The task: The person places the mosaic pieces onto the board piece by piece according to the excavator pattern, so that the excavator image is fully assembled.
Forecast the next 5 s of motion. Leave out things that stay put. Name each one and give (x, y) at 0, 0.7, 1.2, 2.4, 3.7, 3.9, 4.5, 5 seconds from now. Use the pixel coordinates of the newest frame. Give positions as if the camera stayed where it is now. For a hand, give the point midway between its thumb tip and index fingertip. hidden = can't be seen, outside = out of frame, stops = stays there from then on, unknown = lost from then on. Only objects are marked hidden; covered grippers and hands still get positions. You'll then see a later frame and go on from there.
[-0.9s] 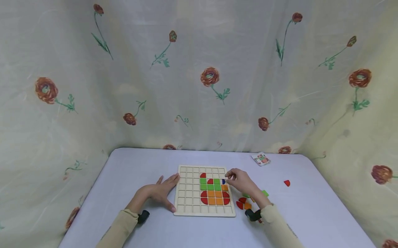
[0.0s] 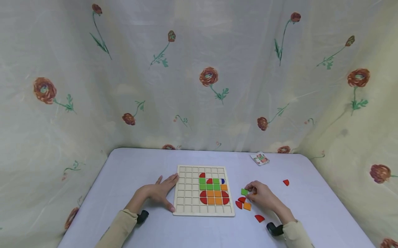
orange square tile: hidden (255, 197) (239, 185) (208, 175) stops
red quarter-circle tile: (286, 183) (286, 183) (286, 183) (286, 183) (286, 182) (286, 181) (257, 176) (222, 173)
right hand: (247, 188) (254, 193) (239, 181) (212, 171) (285, 178) (284, 179) (256, 175) (222, 172)

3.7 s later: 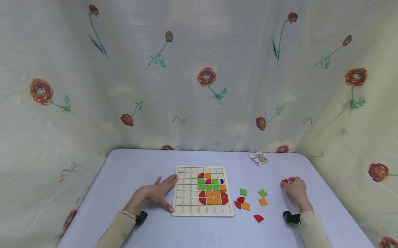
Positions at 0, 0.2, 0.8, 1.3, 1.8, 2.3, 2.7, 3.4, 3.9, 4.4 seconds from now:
red quarter-circle tile: (285, 181) (285, 181) (256, 176) (220, 173) (215, 174) stops
right hand: (284, 178) (283, 178) (254, 174) (221, 172) (216, 172) (216, 172) (223, 170) (244, 193) (242, 196) (250, 193)

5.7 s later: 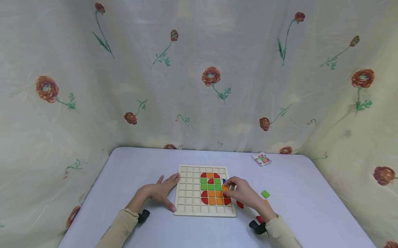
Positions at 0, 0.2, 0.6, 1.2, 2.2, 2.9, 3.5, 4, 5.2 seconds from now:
orange square tile: (226, 188) (212, 182) (198, 179) stops
green square tile: (246, 192) (246, 192) (246, 192) (246, 192) hidden (246, 192) (204, 180) (191, 179) (190, 180)
right hand: (226, 185) (214, 180) (200, 176) (200, 176) (236, 184) (246, 188) (208, 177) (194, 176) (218, 181)

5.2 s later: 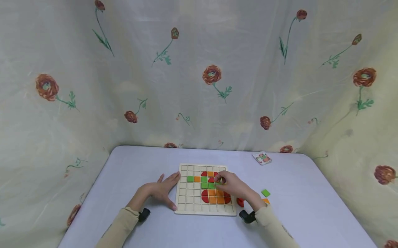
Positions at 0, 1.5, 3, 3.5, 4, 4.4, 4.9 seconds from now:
red quarter-circle tile: (240, 200) (244, 196) (245, 190) (242, 190) (212, 180) (188, 179) (183, 179)
right hand: (218, 180) (245, 191) (245, 186) (243, 186) (217, 178) (193, 175) (188, 174)

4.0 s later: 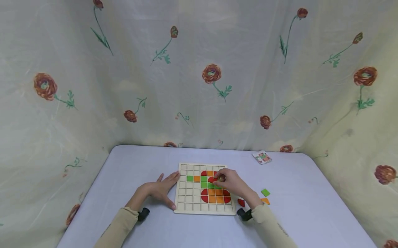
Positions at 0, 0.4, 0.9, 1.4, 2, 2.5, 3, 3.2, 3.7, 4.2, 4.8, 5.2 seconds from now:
red quarter-circle tile: (212, 180) (187, 178) (183, 178) stops
green square tile: (266, 192) (266, 192) (266, 192) (266, 192) (266, 192) (266, 192) (266, 192) (266, 192) (265, 191) (231, 187) (187, 187) (182, 186)
right hand: (217, 178) (193, 174) (188, 174) (188, 174) (218, 184) (257, 195) (267, 191) (266, 189) (263, 188) (232, 183) (191, 184) (186, 182)

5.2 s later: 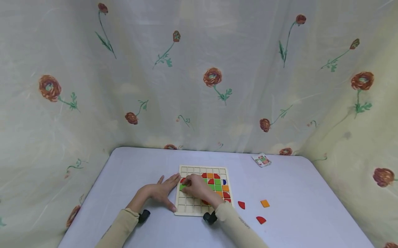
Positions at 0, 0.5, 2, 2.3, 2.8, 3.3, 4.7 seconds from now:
orange square tile: (265, 203) (265, 203) (266, 202) (263, 201) (216, 196) (184, 196) (182, 193)
right hand: (187, 183) (187, 182) (267, 199) (264, 197) (219, 192) (189, 192) (230, 196)

